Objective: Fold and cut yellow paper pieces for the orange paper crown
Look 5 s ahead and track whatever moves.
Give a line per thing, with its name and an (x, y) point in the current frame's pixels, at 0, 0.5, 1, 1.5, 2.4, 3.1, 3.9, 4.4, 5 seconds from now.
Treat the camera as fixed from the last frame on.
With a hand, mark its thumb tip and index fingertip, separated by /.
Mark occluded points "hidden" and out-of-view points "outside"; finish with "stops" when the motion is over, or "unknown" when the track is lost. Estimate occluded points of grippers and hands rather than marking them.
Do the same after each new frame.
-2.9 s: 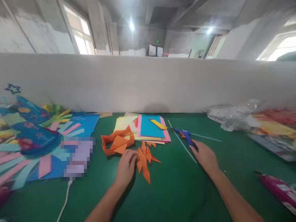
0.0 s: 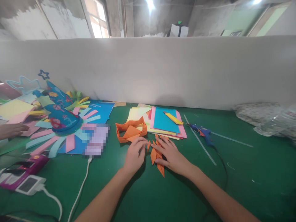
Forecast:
orange paper crown: (131, 131) (131, 130) (129, 131) (134, 116) (137, 115) (134, 109) stops
left hand: (143, 145)/(150, 144) (135, 142)/(136, 129) (131, 139)/(136, 137) (130, 126)/(135, 126) (135, 124)/(133, 113) (140, 114)/(137, 112) (129, 127)/(130, 125) (128, 130)/(126, 124) (129, 132)/(127, 124)
right hand: (154, 160)/(151, 145) (149, 163)/(147, 142) (154, 159)/(149, 142) (169, 130)/(165, 131) (166, 131)/(161, 132) (147, 132)/(146, 130) (151, 125)/(148, 125) (151, 124)/(151, 126) (147, 128)/(148, 126)

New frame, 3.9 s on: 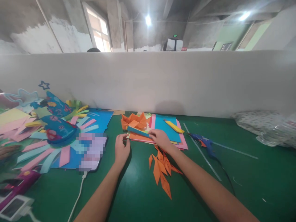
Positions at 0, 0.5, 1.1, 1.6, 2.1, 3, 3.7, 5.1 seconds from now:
left hand: (127, 138)/(128, 136) (126, 141)/(125, 134) (127, 142)/(126, 134) (126, 142)/(125, 134) (133, 131)/(129, 127) (136, 129)/(130, 127) (135, 133)/(130, 127) (135, 134)/(130, 129)
right hand: (150, 135)/(148, 135) (150, 134)/(151, 136) (146, 139)/(147, 137) (146, 138)/(144, 135) (148, 132)/(145, 127) (144, 136)/(140, 134) (142, 136)/(143, 134) (141, 133)/(143, 130)

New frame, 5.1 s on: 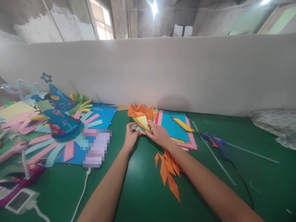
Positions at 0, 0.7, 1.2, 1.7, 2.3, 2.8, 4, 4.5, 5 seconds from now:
left hand: (140, 131)/(134, 125) (140, 132)/(135, 128) (141, 131)/(134, 128) (141, 131)/(133, 128) (140, 131)/(133, 127) (141, 132)/(133, 128) (141, 131)/(135, 126) (138, 134)/(142, 126) (138, 134)/(142, 132)
right hand: (146, 130)/(148, 127) (148, 129)/(145, 130) (146, 132)/(140, 131) (148, 132)/(140, 131) (145, 132)/(144, 126) (143, 133)/(138, 131) (147, 131)/(145, 132) (146, 131)/(147, 134) (146, 133)/(150, 136)

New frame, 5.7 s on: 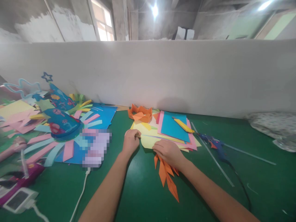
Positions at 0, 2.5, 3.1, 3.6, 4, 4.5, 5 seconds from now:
bunch of folded orange paper pieces: (166, 171) (166, 171) (166, 171) (166, 171) (166, 171) (183, 164) (184, 163)
pale yellow paper sheet: (156, 141) (146, 182) (140, 169) (142, 158) (142, 176) (140, 155) (136, 154)
left hand: (135, 139)/(141, 137) (129, 143)/(137, 144) (126, 154)/(127, 146) (121, 142)/(132, 145) (139, 159)/(140, 159) (133, 145)/(134, 147) (130, 145)/(129, 146)
right hand: (155, 149)/(154, 151) (182, 182)/(180, 189) (173, 165)/(172, 169) (163, 135)/(164, 138) (155, 138)/(150, 133) (158, 151)/(158, 140) (154, 161)/(157, 145)

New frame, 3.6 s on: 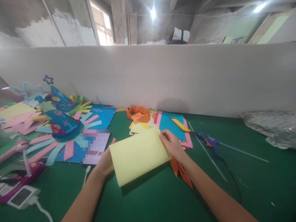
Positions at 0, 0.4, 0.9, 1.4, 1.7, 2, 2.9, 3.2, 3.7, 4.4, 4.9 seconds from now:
bunch of folded orange paper pieces: (179, 169) (179, 169) (179, 161) (180, 161) (183, 161) stops
pale yellow paper sheet: (140, 156) (140, 173) (138, 153) (135, 152) (138, 152) (141, 152) (142, 155) (142, 155) (143, 155) (143, 157) (140, 159)
left hand: (120, 141)/(131, 144) (137, 156)/(138, 157) (132, 144)/(132, 146) (129, 144)/(128, 145) (131, 145)/(132, 145) (132, 147)/(131, 147) (131, 148)/(130, 141) (132, 148)/(125, 139) (132, 147)/(124, 139) (132, 151)/(134, 147) (132, 154)/(135, 150)
right hand: (160, 134)/(161, 137) (153, 137)/(147, 133) (155, 149)/(156, 139) (152, 160)/(155, 144) (157, 154)/(156, 140) (148, 148)/(148, 142) (147, 156)/(151, 142) (147, 154)/(152, 140) (148, 154)/(153, 140) (148, 155)/(155, 136) (145, 166)/(137, 165)

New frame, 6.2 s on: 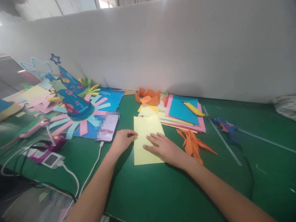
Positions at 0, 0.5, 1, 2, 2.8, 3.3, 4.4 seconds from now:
pale yellow paper sheet: (149, 139) (148, 139) (145, 140) (143, 137) stops
left hand: (136, 137)/(138, 136) (135, 136)/(137, 136) (130, 137)/(134, 138) (128, 134)/(131, 136) stops
right hand: (156, 148)/(144, 147) (154, 148)/(143, 146) (152, 149)/(141, 147) (155, 136)/(149, 131) (161, 151)/(160, 142) (160, 139)/(159, 141) (156, 140)/(154, 123)

